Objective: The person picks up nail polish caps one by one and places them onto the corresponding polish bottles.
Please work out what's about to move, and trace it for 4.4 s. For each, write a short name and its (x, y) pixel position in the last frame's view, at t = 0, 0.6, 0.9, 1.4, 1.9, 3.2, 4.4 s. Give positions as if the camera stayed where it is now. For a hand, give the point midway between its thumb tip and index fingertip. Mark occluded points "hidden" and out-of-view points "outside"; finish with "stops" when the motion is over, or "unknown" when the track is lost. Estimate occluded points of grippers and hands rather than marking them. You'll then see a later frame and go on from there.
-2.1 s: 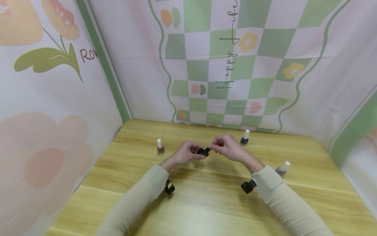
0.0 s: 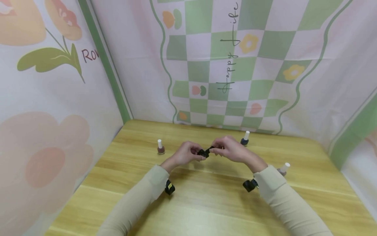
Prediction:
black nail polish bottle: (203, 153) (203, 154) (204, 155) (205, 154) (208, 152) (207, 145) (205, 137)
black nail polish cap: (210, 149) (210, 150) (210, 152) (211, 149) (211, 145) (209, 139) (206, 132)
left hand: (213, 157) (213, 158) (214, 158) (215, 156) (216, 154) (214, 146) (212, 138)
right hand: (218, 152) (218, 151) (218, 152) (218, 150) (219, 147) (217, 139) (215, 131)

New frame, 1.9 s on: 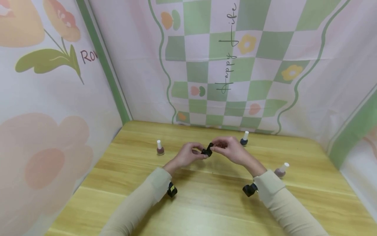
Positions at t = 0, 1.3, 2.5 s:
black nail polish bottle: (207, 152) (206, 145) (205, 138)
black nail polish cap: (210, 146) (208, 139) (206, 132)
left hand: (215, 154) (213, 147) (211, 139)
right hand: (218, 147) (217, 140) (214, 131)

